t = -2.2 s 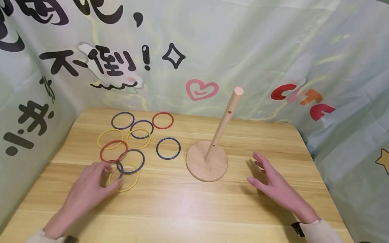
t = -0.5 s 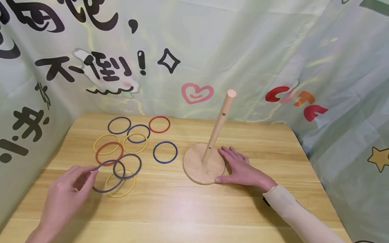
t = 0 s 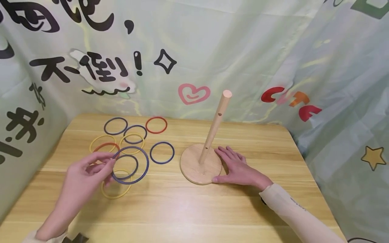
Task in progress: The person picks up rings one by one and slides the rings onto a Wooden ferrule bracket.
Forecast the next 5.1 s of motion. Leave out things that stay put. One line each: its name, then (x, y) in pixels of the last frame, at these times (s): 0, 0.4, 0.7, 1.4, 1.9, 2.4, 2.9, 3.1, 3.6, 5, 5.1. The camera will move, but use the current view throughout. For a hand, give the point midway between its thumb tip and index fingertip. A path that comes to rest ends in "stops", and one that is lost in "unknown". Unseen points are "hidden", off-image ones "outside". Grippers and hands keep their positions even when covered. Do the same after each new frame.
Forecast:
blue plastic ring: (129, 165) (153, 150) (168, 137) (199, 102) (223, 104) (219, 122) (213, 139) (211, 143) (208, 154) (201, 160) (201, 160)
left hand: (118, 161) (142, 143) (157, 129) (185, 93) (211, 95) (209, 113) (205, 132) (203, 137) (201, 148) (196, 154) (195, 155)

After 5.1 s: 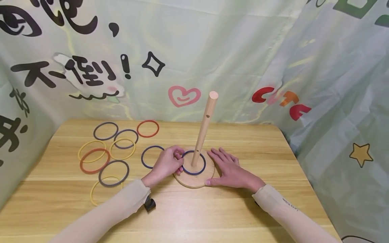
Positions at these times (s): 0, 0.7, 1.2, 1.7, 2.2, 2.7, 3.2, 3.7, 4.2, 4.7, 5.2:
blue plastic ring: (153, 157) (153, 157) (153, 157) (154, 158) (155, 156) (154, 156) (161, 163) (165, 152) (172, 137) (187, 117) (206, 104)
left hand: (187, 157) (180, 160) (162, 165) (156, 170) (158, 167) (157, 158) (157, 156) (156, 143) (162, 127) (174, 105) (193, 92)

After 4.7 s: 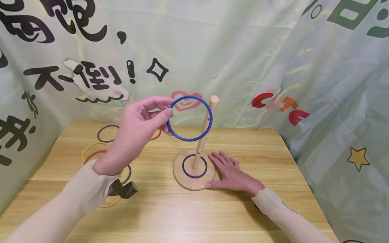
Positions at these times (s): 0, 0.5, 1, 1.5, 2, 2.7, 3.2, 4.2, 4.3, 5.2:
blue plastic ring: (189, 118) (207, 106) (208, 113) (202, 133) (198, 150) (195, 162) (195, 165) stops
left hand: (177, 107) (195, 95) (200, 103) (194, 125) (191, 143) (189, 155) (189, 159) (184, 160) (181, 161) (148, 173)

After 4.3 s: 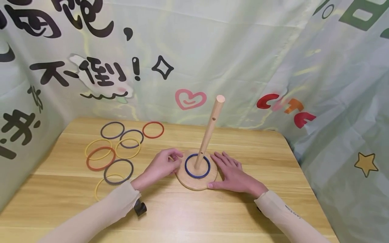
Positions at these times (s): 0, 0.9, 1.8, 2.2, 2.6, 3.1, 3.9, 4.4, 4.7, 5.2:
blue plastic ring: (119, 172) (119, 172) (119, 172) (119, 171) (120, 165) (140, 160) (180, 135) (203, 111) (213, 110) (212, 123)
left hand: (184, 160) (150, 171) (125, 184) (124, 184) (125, 172) (135, 156) (169, 127) (191, 102) (201, 102) (203, 114)

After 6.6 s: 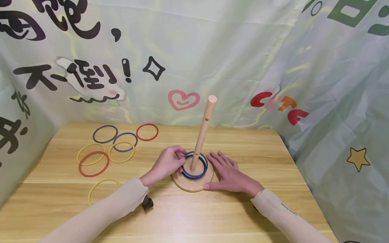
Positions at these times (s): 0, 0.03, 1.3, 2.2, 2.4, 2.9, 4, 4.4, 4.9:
yellow plastic ring: (105, 194) (105, 194) (105, 194) (105, 194) (105, 194) (103, 190) (134, 186) (151, 176) (169, 148)
left hand: (189, 158) (189, 158) (166, 172) (126, 195) (121, 197) (116, 200) (133, 176) (144, 167) (160, 140)

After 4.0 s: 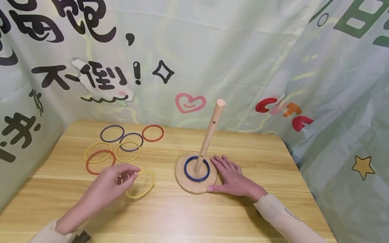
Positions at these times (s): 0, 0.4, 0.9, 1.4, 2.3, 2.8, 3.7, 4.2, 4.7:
yellow plastic ring: (140, 184) (158, 175) (178, 148) (196, 121) (208, 113) (206, 131) (199, 155) (198, 165) (198, 166)
left hand: (140, 175) (151, 166) (168, 140) (185, 111) (198, 105) (197, 124) (191, 150) (192, 159) (191, 161)

